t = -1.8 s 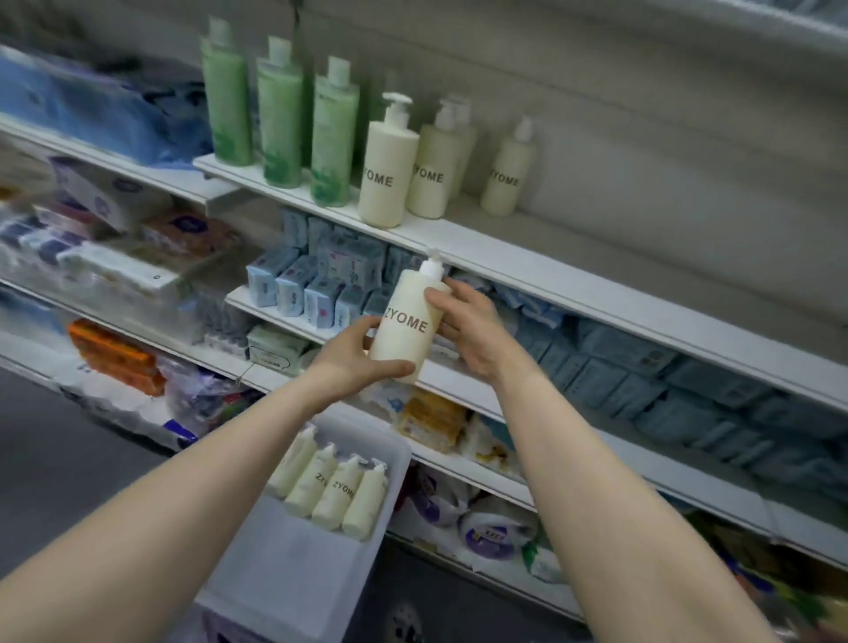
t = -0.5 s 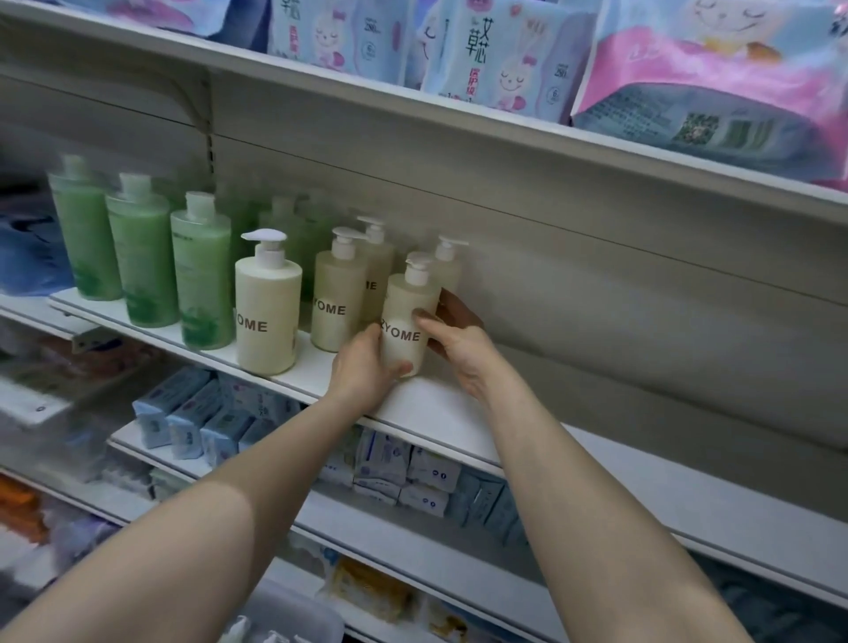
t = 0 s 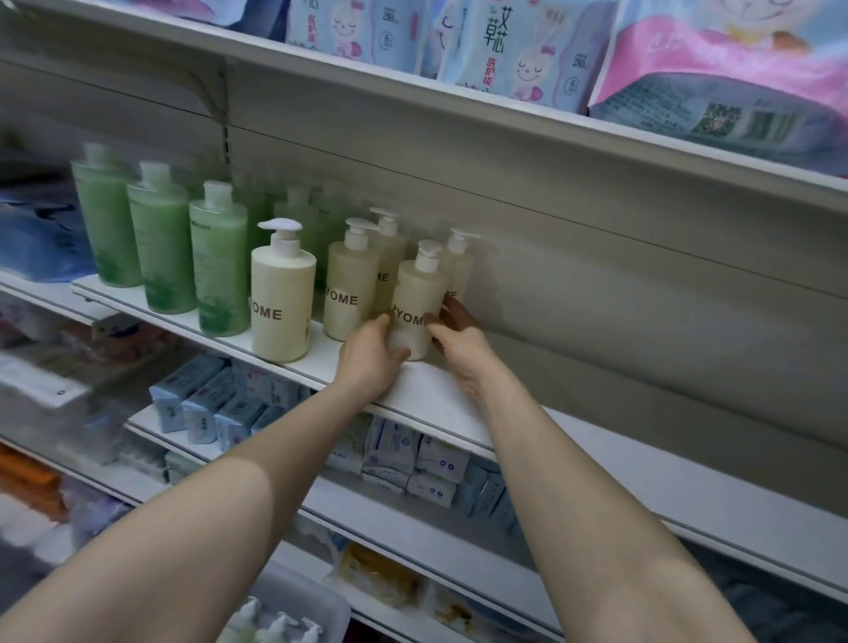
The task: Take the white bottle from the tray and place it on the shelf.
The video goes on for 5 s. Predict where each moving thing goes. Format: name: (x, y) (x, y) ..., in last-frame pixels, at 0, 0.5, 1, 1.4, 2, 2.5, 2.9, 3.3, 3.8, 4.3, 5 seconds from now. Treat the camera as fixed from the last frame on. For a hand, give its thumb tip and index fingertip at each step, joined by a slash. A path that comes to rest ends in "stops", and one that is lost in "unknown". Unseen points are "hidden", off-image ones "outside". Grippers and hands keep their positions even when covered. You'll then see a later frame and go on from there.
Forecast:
cream ZYOME pump bottle: (274, 634) (274, 634) (274, 634) (274, 634) outside outside outside outside outside (241, 560) (386, 363)
left hand: (407, 348)/(391, 323) (360, 398)/(357, 363) (224, 557)/(229, 530) outside outside outside outside outside outside (238, 630)/(222, 547) (396, 419)/(371, 348)
right hand: (422, 322)/(427, 299) (390, 372)/(405, 346) (264, 546)/(272, 525) (240, 642)/(246, 627) (270, 619)/(276, 603) (259, 624)/(258, 629) outside outside outside (245, 529)/(257, 519) (376, 353)/(414, 318)

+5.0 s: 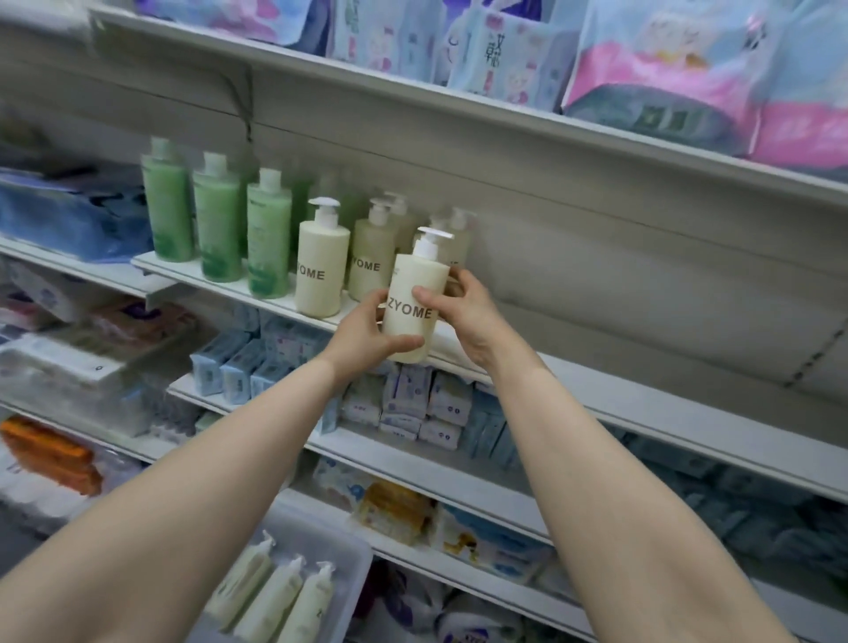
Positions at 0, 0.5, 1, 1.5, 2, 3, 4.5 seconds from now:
cream ZYOME pump bottle: (413, 306) (424, 302) (412, 294) (399, 289) stops
cream ZYOME pump bottle: (307, 610) (307, 610) (307, 610) (307, 610) (307, 610) (304, 609) (272, 580)
left hand: (427, 341)/(400, 296) (431, 337)/(409, 289) (420, 330)/(397, 283) (395, 332)/(380, 285) (324, 416)/(317, 383) outside/(286, 615) (283, 619)/(271, 583)
right hand: (408, 296)/(432, 274) (423, 302)/(444, 271) (408, 299)/(430, 266) (397, 312)/(422, 279) (340, 408)/(348, 392) (319, 579)/(321, 567) (294, 527)/(288, 540)

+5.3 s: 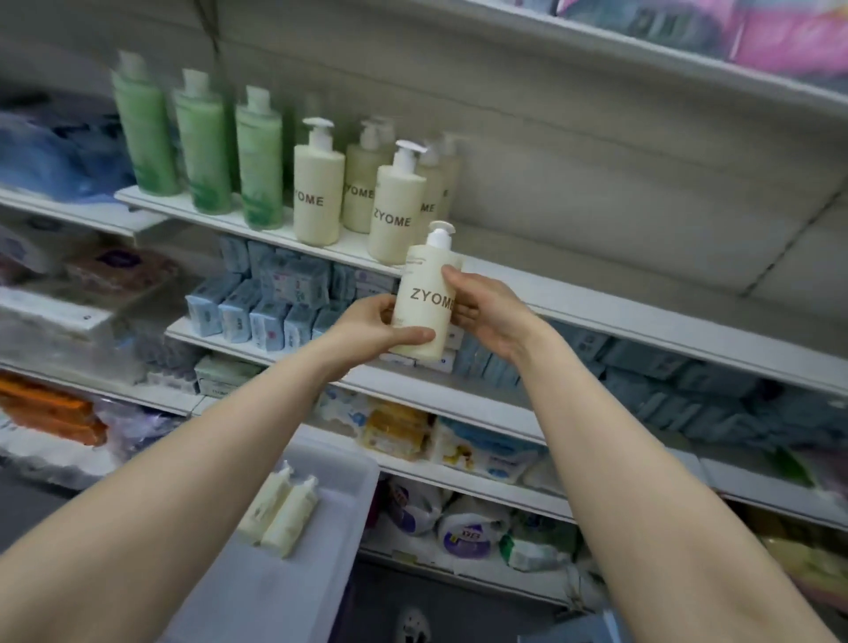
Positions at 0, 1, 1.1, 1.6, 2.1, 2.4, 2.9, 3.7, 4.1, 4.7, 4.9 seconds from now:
cream ZYOME pump bottle: (427, 300) (500, 210) (498, 206) (490, 197) stops
left hand: (436, 336)/(422, 312) (512, 237)/(483, 212) (507, 233)/(482, 210) (491, 225)/(479, 205) (488, 234)/(477, 216) (479, 251)/(471, 226) (367, 342)/(369, 326) (285, 535)/(267, 516) (294, 541)/(273, 521) (307, 532)/(285, 529) (302, 523)/(294, 524)
right hand: (441, 273)/(435, 281) (506, 203)/(505, 193) (504, 200)/(504, 186) (492, 195)/(498, 181) (498, 212)/(505, 205) (495, 239)/(499, 228) (395, 340)/(394, 330) (311, 488)/(317, 488) (310, 497)/(310, 502) (311, 498)/(306, 505) (313, 486)/(303, 505)

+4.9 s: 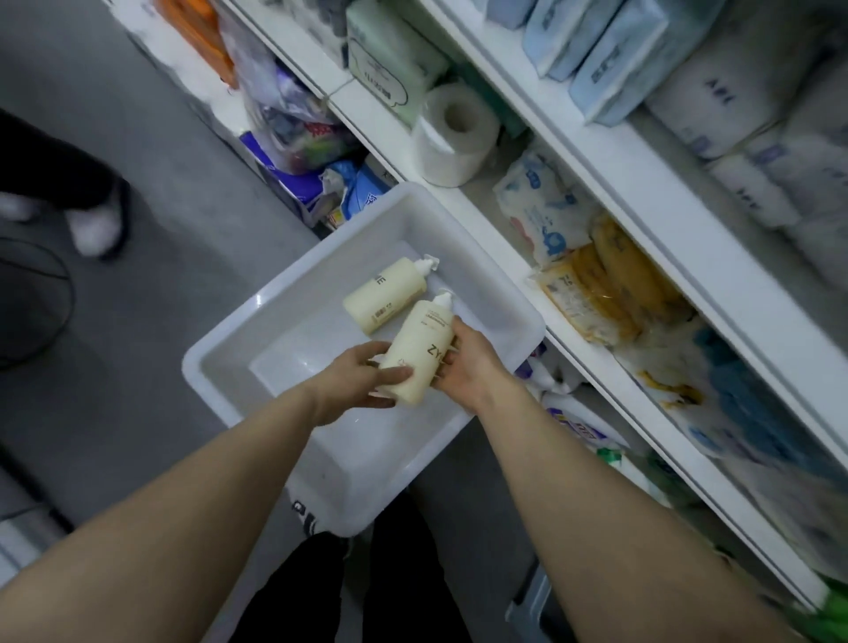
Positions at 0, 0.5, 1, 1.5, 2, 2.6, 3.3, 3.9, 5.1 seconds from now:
cream ZYOME pump bottle: (417, 350) (426, 375) (686, 420) hidden hidden hidden hidden hidden hidden
left hand: (413, 371)/(403, 352) (431, 445)/(425, 370) (719, 640)/(700, 419) unknown
right hand: (447, 316)/(424, 330) (467, 323)/(447, 329) outside/(758, 322) unknown

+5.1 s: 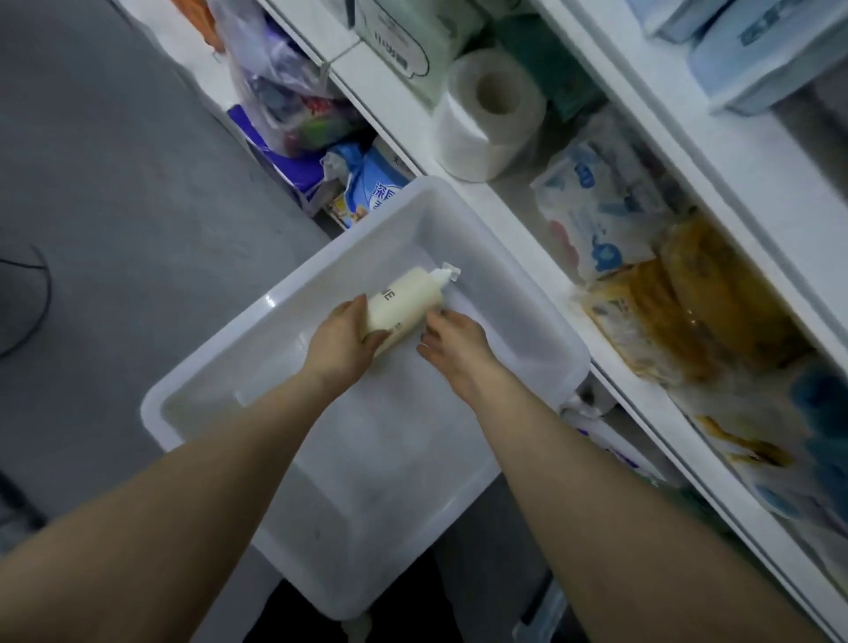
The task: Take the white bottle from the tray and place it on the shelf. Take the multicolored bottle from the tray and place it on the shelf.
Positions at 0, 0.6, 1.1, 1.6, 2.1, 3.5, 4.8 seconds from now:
cream ZYOME pump bottle: (400, 306) (413, 336) (409, 413) outside hidden hidden hidden
left hand: (385, 332)/(359, 295) (406, 378)/(386, 329) (397, 471)/(374, 397) outside/(503, 592) unknown
right hand: (424, 311)/(425, 316) (420, 314)/(422, 323) (422, 382)/(440, 371) (598, 632)/(597, 508) unknown

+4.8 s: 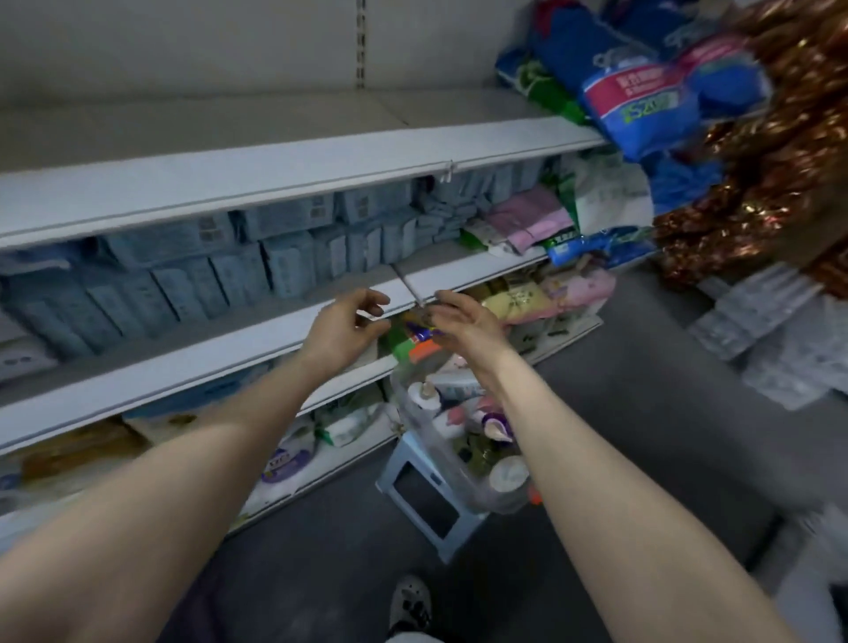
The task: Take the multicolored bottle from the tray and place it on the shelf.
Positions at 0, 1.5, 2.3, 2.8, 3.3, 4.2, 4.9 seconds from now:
white and pink Dove pump bottle: (453, 422) (466, 423) (470, 401) (491, 352) (480, 311) (139, 80) outside
left hand: (387, 324)/(386, 305) (471, 400)/(474, 400) (474, 383)/(480, 383) (481, 372)/(484, 336) (487, 326)/(463, 302) (177, 125)/(137, 112) (30, 96)/outside
right hand: (433, 322)/(434, 301) (485, 398)/(485, 393) (500, 372)/(501, 367) (513, 306)/(517, 313) (483, 249)/(474, 248) (183, 121)/(189, 106) (33, 85)/(28, 41)

